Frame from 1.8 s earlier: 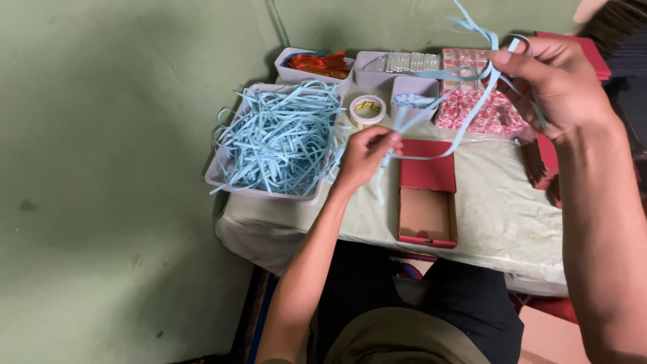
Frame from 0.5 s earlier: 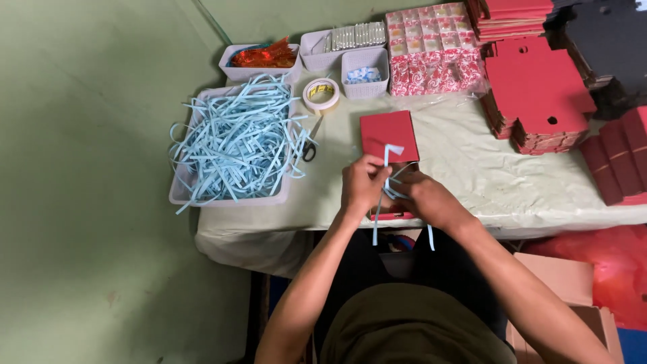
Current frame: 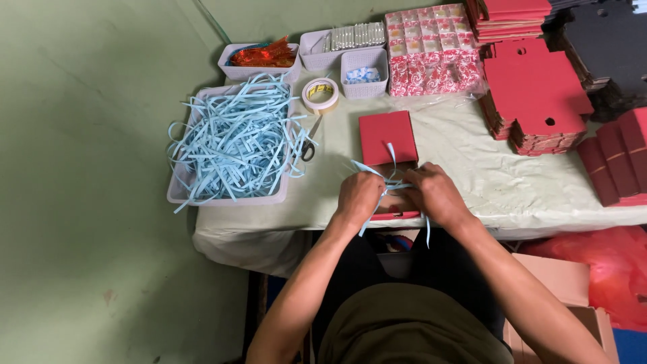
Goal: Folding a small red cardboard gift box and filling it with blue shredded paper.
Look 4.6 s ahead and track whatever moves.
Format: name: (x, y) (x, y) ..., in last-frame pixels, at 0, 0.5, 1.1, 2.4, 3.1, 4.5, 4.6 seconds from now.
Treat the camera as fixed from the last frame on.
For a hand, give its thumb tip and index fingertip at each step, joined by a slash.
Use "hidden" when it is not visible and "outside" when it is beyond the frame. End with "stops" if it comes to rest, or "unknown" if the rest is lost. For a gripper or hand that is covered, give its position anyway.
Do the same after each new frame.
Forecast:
left hand: (380, 187)/(380, 196) (381, 201)/(382, 209) (383, 195)/(379, 202) (384, 202)/(386, 202) (383, 208)/(376, 197) (382, 204)/(387, 200) (381, 202)/(387, 202)
right hand: (408, 194)/(406, 183) (410, 201)/(411, 183) (408, 206)/(412, 193) (410, 210)/(408, 206) (406, 212)/(403, 207) (399, 214)/(401, 212) (400, 213)/(403, 211)

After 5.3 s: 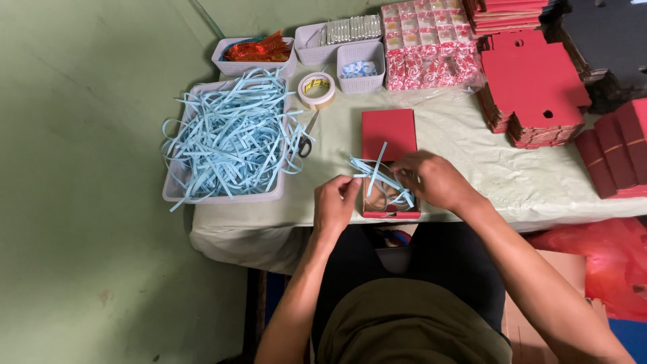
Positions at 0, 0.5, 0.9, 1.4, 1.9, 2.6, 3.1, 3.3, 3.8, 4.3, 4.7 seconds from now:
left hand: (360, 179)/(357, 184) (363, 164)/(354, 155) (367, 176)/(363, 162) (355, 177)/(369, 168) (361, 168)/(365, 175) (370, 176)/(371, 173) (372, 179)/(373, 183) (386, 191)/(380, 191) (394, 184)/(393, 194) (379, 188)/(378, 188) (376, 181)/(375, 191)
right hand: (399, 177)/(393, 172) (387, 170)/(389, 171) (397, 176)/(397, 173) (401, 178)/(401, 179) (403, 182)/(399, 178) (397, 205)/(396, 200) (398, 202)/(397, 197) (398, 202)/(396, 197) (401, 200)/(400, 196) (398, 201)/(397, 195) (402, 178)/(398, 169)

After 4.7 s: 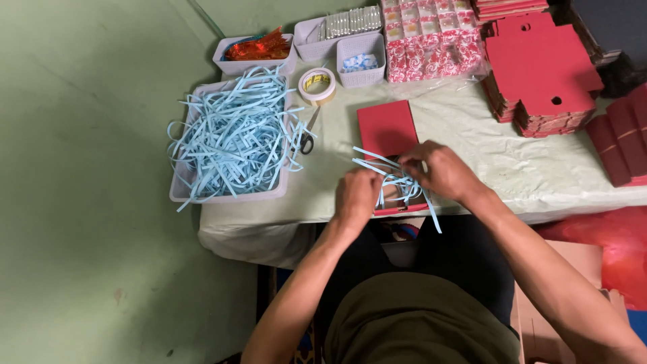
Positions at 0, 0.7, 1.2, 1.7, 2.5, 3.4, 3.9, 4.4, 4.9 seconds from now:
left hand: (379, 175)/(378, 185) (363, 164)/(367, 141) (374, 175)/(378, 160) (378, 179)/(376, 171) (389, 173)/(380, 176) (373, 166)/(376, 167) (387, 168)/(388, 165) (382, 192)/(386, 186) (385, 183)/(382, 183)
right hand: (405, 171)/(401, 162) (402, 168)/(399, 157) (391, 173)/(390, 162) (394, 173)/(393, 163) (398, 179)/(396, 171) (414, 165)/(413, 155) (435, 216)/(424, 207) (412, 192)/(410, 186) (413, 170)/(413, 163)

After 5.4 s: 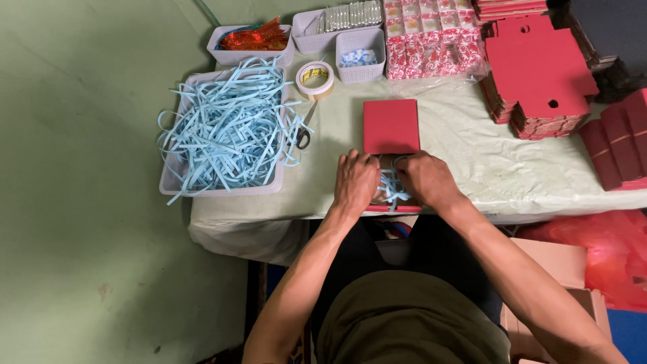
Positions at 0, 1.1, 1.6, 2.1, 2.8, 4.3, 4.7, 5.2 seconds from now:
left hand: (377, 172)/(373, 170) (375, 170)/(380, 166) (382, 167)/(384, 170) (378, 167)/(369, 157) (371, 170)/(376, 167) (381, 167)/(385, 165) (384, 188)/(385, 182) (375, 200)/(377, 198)
right hand: (400, 175)/(400, 175) (391, 189)/(392, 185) (389, 198)/(389, 192) (394, 183)/(389, 177) (382, 186)/(378, 145) (399, 197)/(400, 185) (398, 201)/(398, 191) (391, 204)/(392, 197)

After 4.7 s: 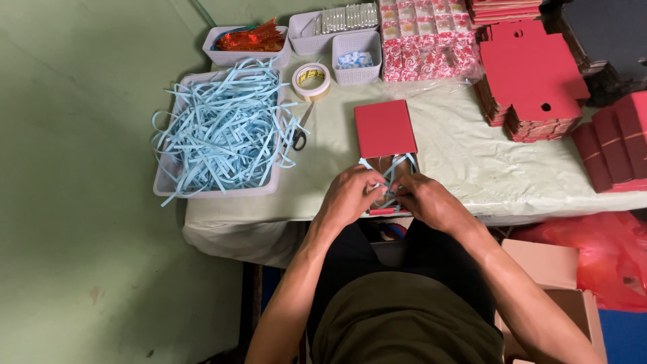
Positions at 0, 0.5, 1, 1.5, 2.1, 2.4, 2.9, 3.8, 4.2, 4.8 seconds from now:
bunch of blue paper strips: (390, 179) (384, 176) (387, 177) (388, 180) (376, 178) (376, 178) (384, 185) (390, 178) stops
left hand: (381, 190)/(382, 183) (372, 201)/(374, 199) (376, 197)/(376, 200) (360, 173)/(360, 169) (360, 170)/(360, 160) (360, 169)/(361, 161) (364, 169)/(365, 166) (395, 210)/(394, 203) (387, 199)/(386, 201) (373, 205)/(373, 205)
right hand: (395, 203)/(395, 192) (388, 205)/(389, 198) (400, 192)/(402, 184) (399, 173)/(397, 168) (369, 171)/(371, 162) (374, 173)/(376, 164) (382, 172)/(380, 160) (412, 216)/(412, 202) (410, 217)/(411, 208) (406, 207)/(404, 198)

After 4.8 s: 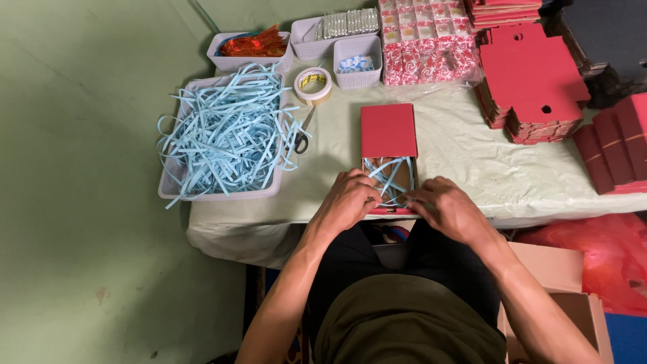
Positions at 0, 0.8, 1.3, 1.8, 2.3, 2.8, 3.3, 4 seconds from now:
left hand: (375, 206)/(375, 207) (375, 207)/(371, 208) (372, 203)/(371, 200) (370, 188)/(370, 182) (380, 185)/(379, 185) (375, 174)/(375, 173) (400, 186)/(401, 186) (396, 205)/(394, 205)
right hand: (408, 208)/(406, 199) (387, 198)/(390, 195) (388, 205)/(386, 201) (386, 208)/(382, 205) (405, 190)/(403, 183) (414, 185)/(409, 180) (410, 190)/(410, 184) (419, 204)/(414, 203)

